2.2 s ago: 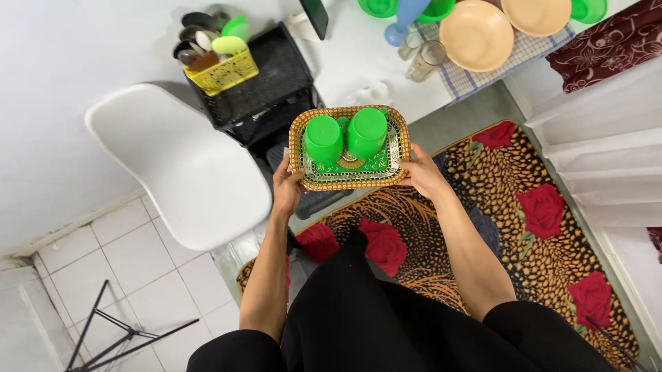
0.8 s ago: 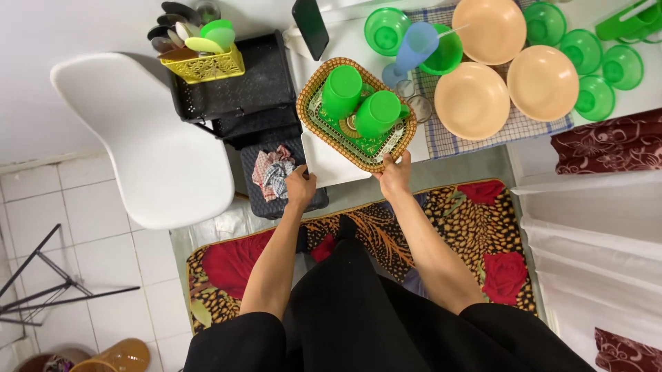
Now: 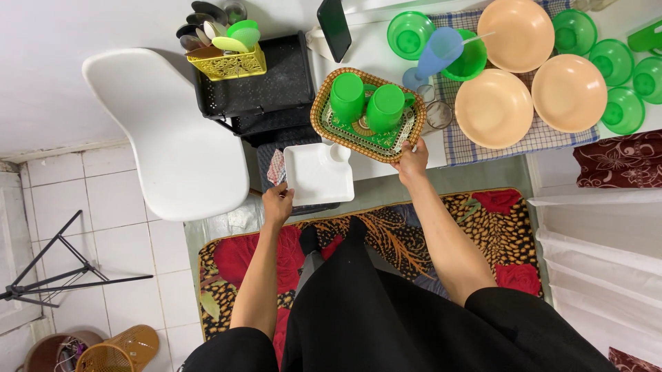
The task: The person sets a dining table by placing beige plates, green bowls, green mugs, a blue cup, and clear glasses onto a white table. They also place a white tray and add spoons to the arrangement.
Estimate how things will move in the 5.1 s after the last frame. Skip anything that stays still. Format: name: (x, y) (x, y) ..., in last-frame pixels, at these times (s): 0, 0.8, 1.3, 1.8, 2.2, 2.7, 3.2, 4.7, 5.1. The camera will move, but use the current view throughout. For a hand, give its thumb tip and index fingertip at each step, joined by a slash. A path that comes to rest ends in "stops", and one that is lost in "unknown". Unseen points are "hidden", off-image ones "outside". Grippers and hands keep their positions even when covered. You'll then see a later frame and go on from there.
woven tray with two green mugs: (367, 116) (365, 125) (357, 121) (352, 117) (351, 114) (343, 109) stops
white square divided tray: (319, 174) (304, 183) (297, 186) (297, 189) (301, 191) (324, 185) (376, 182) (565, 124) (631, 107)
left hand: (291, 189)/(289, 183) (277, 198)/(275, 189) (271, 202)/(268, 195) (270, 207)/(267, 199) (274, 209)/(273, 202) (294, 203)/(295, 198) (343, 196)/(344, 186) (545, 140)/(533, 134) (619, 126)/(603, 120)
right hand: (405, 143)/(405, 135) (373, 171)/(387, 163) (355, 164)/(371, 162) (344, 161)/(349, 158) (345, 157)/(343, 159) (365, 175)/(352, 183) (401, 203)/(403, 194) (611, 138)/(595, 137) outside

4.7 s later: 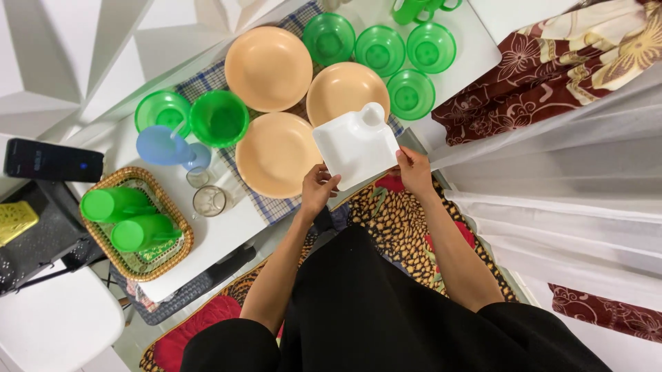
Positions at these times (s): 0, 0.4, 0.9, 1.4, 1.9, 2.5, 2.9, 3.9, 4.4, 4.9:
white square divided tray: (357, 147) (421, 97) (484, 76) (480, 74) (474, 73) (474, 72) (465, 78) (453, 85) (456, 83) (466, 76)
left hand: (339, 175)/(333, 168) (405, 132)/(395, 126) (451, 101)/(437, 102) (454, 90)/(425, 82) (455, 77)/(423, 69) (444, 82)/(424, 77) (434, 96)/(429, 89) (427, 104)/(423, 97) (425, 104)/(422, 97) (399, 112)/(394, 109)
right hand: (398, 150)/(391, 148) (456, 107)/(454, 99) (508, 91)/(511, 82) (500, 89)/(501, 82) (491, 92)/(486, 93) (491, 90)/(488, 92) (477, 94)/(478, 93) (461, 103)/(462, 102) (466, 100)/(463, 104) (400, 81)/(400, 76)

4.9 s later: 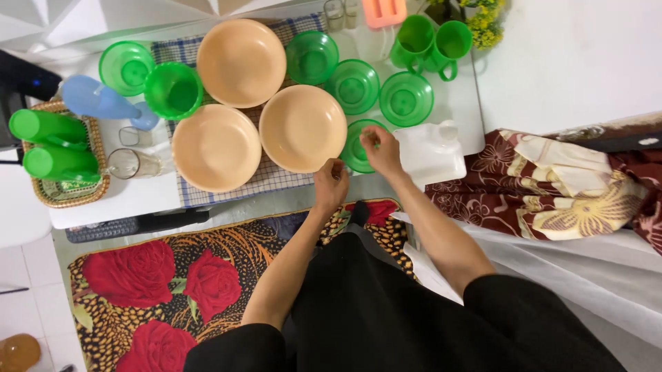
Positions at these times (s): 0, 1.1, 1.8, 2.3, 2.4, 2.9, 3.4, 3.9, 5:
left hand: (343, 170)/(341, 165) (285, 149)/(282, 145) (305, 145)/(296, 138) (270, 174)/(245, 166) (257, 184)/(232, 176) (153, 232)/(130, 229) (60, 240)/(41, 241) outside outside
right hand: (361, 137)/(365, 132) (342, 59)/(344, 55) (341, 119)/(353, 102) (306, 164)/(321, 139) (291, 172)/(306, 145) (182, 214)/(189, 184) (65, 230)/(65, 198) outside outside

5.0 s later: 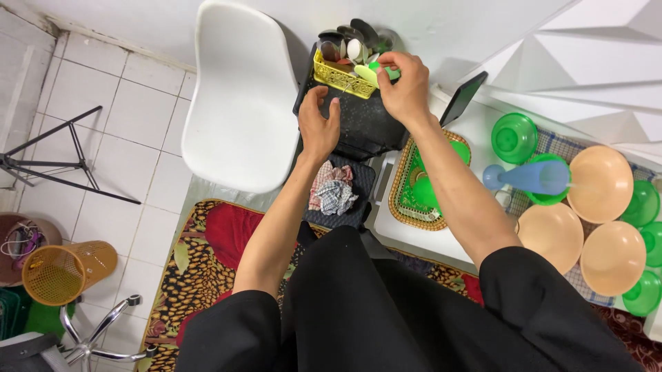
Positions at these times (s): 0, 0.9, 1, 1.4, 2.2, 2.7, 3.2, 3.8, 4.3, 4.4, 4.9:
white plastic spoon: hidden hidden hidden hidden (330, 39) (328, 63) (329, 61) (329, 60) (328, 59) (330, 57) (332, 55)
left hand: (335, 99)/(325, 88) (340, 50)/(340, 50) (339, 48)/(339, 50) (340, 35)/(338, 37) (328, 35)/(325, 42) (322, 59)/(322, 64) (327, 60)/(326, 64) (327, 60)/(327, 65) (326, 54)/(326, 61) (328, 53)/(327, 59) (331, 48)/(330, 56)
right hand: (380, 69)/(381, 58) (359, 52)/(357, 52) (357, 51)/(357, 53) (355, 36)/(353, 30) (350, 54)/(352, 45) (345, 66)/(350, 55) (352, 55)/(353, 49) (353, 57)/(350, 51) (349, 52)/(348, 40) (346, 48)/(348, 40) (343, 44)/(346, 44)

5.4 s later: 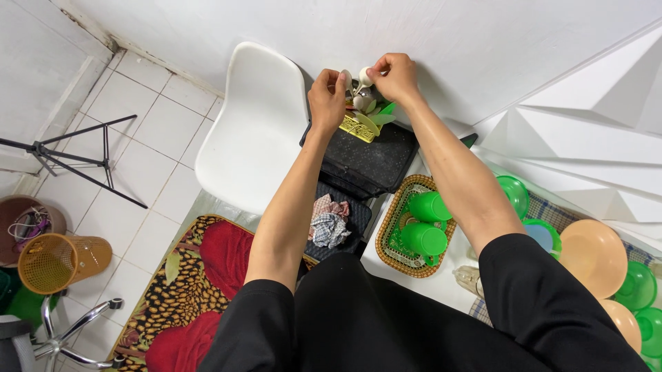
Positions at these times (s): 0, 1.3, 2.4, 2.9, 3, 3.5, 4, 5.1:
white plastic spoon: (345, 82) (427, 280) outside outside outside outside outside outside
cream plastic spoon: (364, 80) (454, 309) outside outside outside outside outside outside
left hand: (343, 73)/(342, 81) (439, 281)/(441, 262) outside outside outside outside outside outside
right hand: (369, 71)/(376, 73) (443, 306)/(457, 287) outside outside outside outside outside outside

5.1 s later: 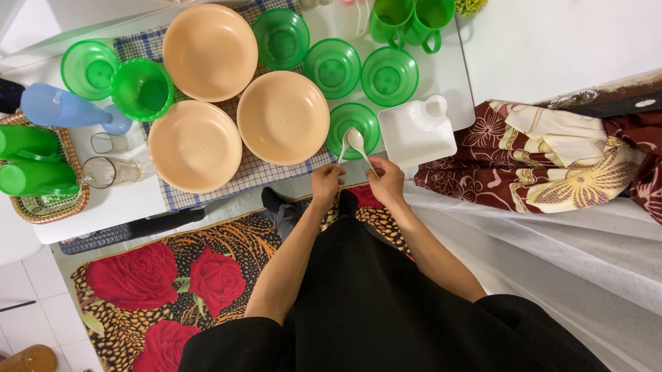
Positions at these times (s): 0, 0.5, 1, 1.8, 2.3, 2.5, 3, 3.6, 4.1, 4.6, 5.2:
left hand: (338, 165)/(341, 168) (338, 165)/(342, 171) (312, 171)/(315, 178) (145, 259)/(155, 255) (41, 296)/(48, 290) (6, 290)/(11, 284) outside outside outside outside outside
right hand: (369, 171)/(370, 160) (372, 171)/(375, 159) (380, 161)/(383, 146) (181, 244)/(171, 228) (71, 278)/(57, 264) (26, 276)/(9, 263) outside outside outside outside outside

